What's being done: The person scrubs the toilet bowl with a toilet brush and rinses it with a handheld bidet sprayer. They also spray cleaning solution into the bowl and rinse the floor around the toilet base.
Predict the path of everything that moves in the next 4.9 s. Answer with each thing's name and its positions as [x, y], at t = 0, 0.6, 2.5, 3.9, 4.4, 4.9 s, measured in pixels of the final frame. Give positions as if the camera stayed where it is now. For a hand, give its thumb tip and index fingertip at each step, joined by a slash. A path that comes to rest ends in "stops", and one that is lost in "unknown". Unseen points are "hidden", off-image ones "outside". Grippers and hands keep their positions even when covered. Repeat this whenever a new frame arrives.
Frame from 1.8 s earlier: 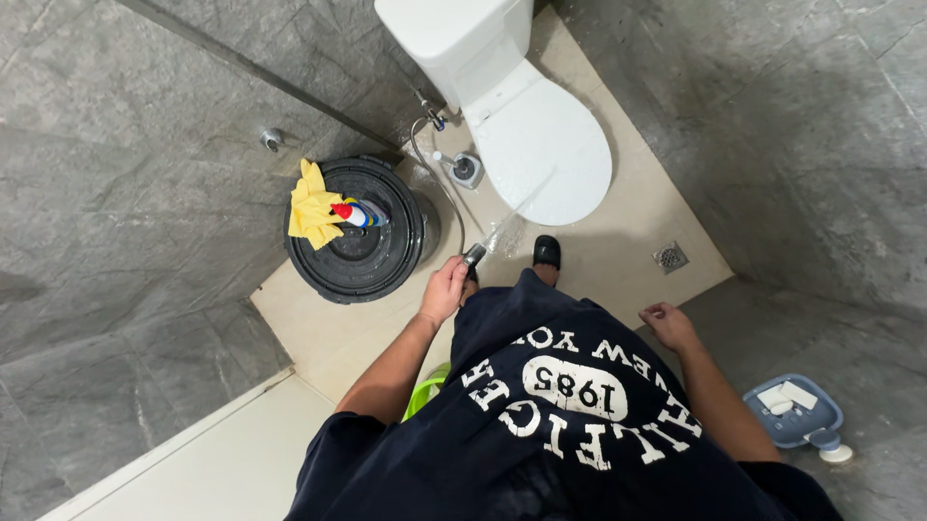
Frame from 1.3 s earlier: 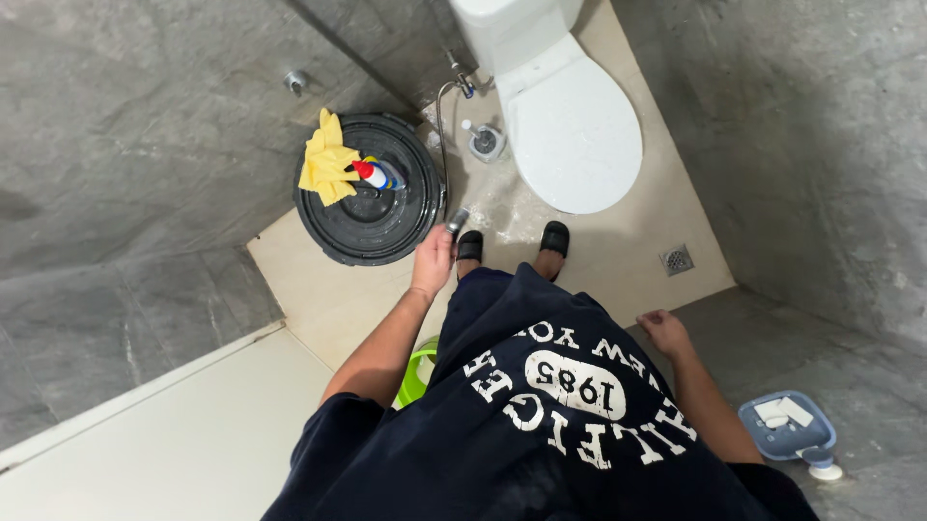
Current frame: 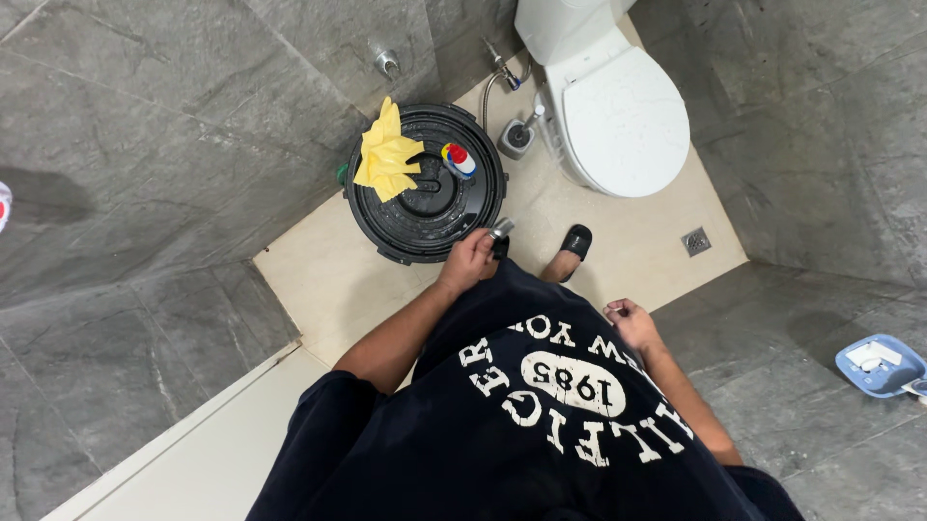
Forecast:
chrome handheld bidet sprayer: [500, 232] [514, 234] [571, 224] [624, 205] [615, 202] [602, 217]
left hand: [489, 236]/[492, 235] [500, 240]/[503, 235] [560, 234]/[560, 223] [636, 209]/[621, 211] [631, 203]/[613, 209] [616, 213]/[595, 224]

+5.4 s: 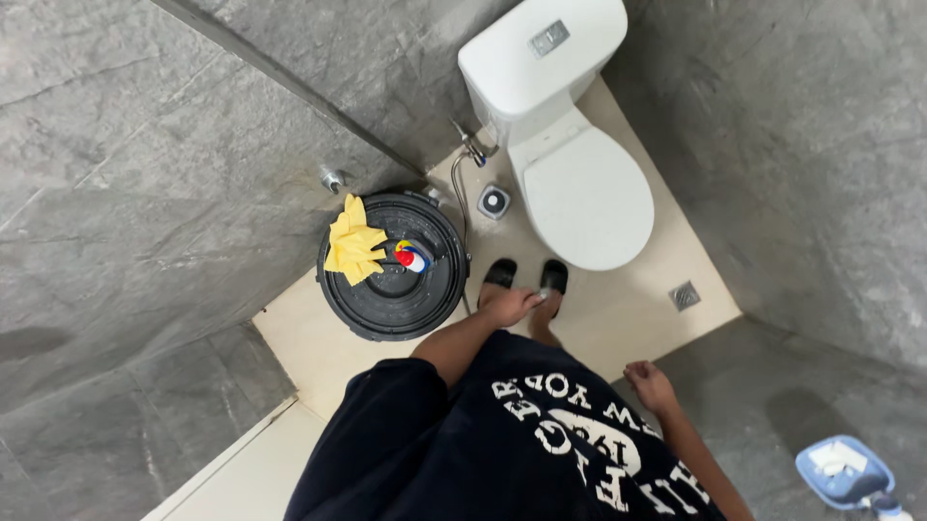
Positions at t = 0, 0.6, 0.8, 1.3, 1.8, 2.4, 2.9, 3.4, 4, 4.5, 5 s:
chrome handheld bidet sprayer: [542, 295] [501, 204] [424, 177] [319, 196] [317, 185] [331, 187] stops
left hand: [542, 298]/[536, 297] [506, 224]/[494, 203] [437, 187]/[433, 172] [336, 199]/[322, 190] [334, 193]/[316, 184] [340, 196]/[327, 180] [360, 204]/[352, 192] [604, 382]/[611, 359] [464, 328]/[451, 327] [649, 326]/[661, 315] [572, 229]/[598, 211]
right hand: [619, 363]/[622, 361] [594, 356]/[600, 353] [594, 354]/[599, 350] [596, 347]/[602, 339] [614, 358]/[622, 346] [604, 345]/[610, 342] [615, 332]/[622, 315] [601, 376]/[599, 356] [688, 401]/[692, 411] [693, 282]/[648, 275] [776, 229]/[690, 213]

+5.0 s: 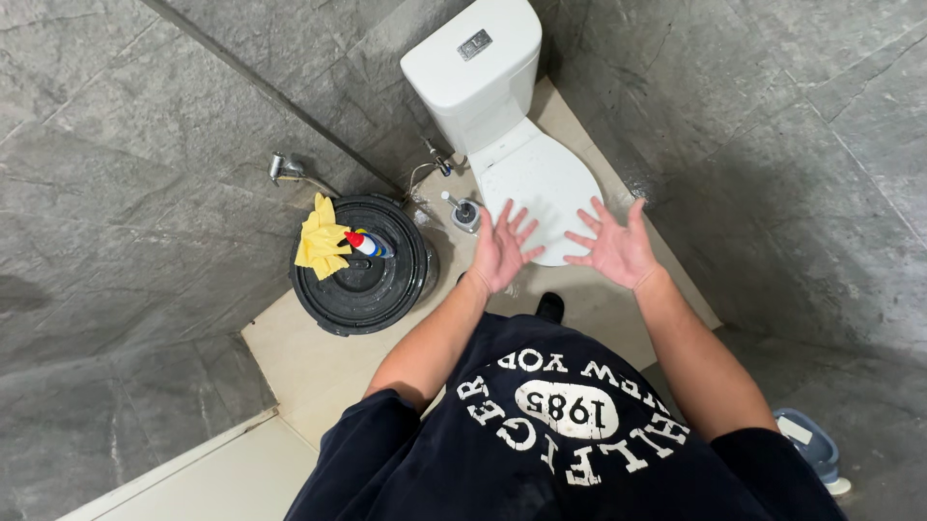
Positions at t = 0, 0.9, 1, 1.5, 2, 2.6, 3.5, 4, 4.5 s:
left hand: [477, 207]/[512, 200] [284, 245]/[311, 212] [283, 245]/[310, 213] [292, 238]/[320, 209] [319, 238]/[345, 216] [510, 260]/[492, 221] [481, 217]/[453, 201] [472, 220]/[452, 208] [480, 234]/[487, 216]
right hand: [648, 198]/[591, 198] [874, 284]/[818, 233] [877, 290]/[824, 237] [878, 274]/[830, 219] [834, 257]/[786, 220] [567, 263]/[594, 202] [586, 238]/[633, 191] [587, 250]/[608, 214] [594, 258]/[619, 221]

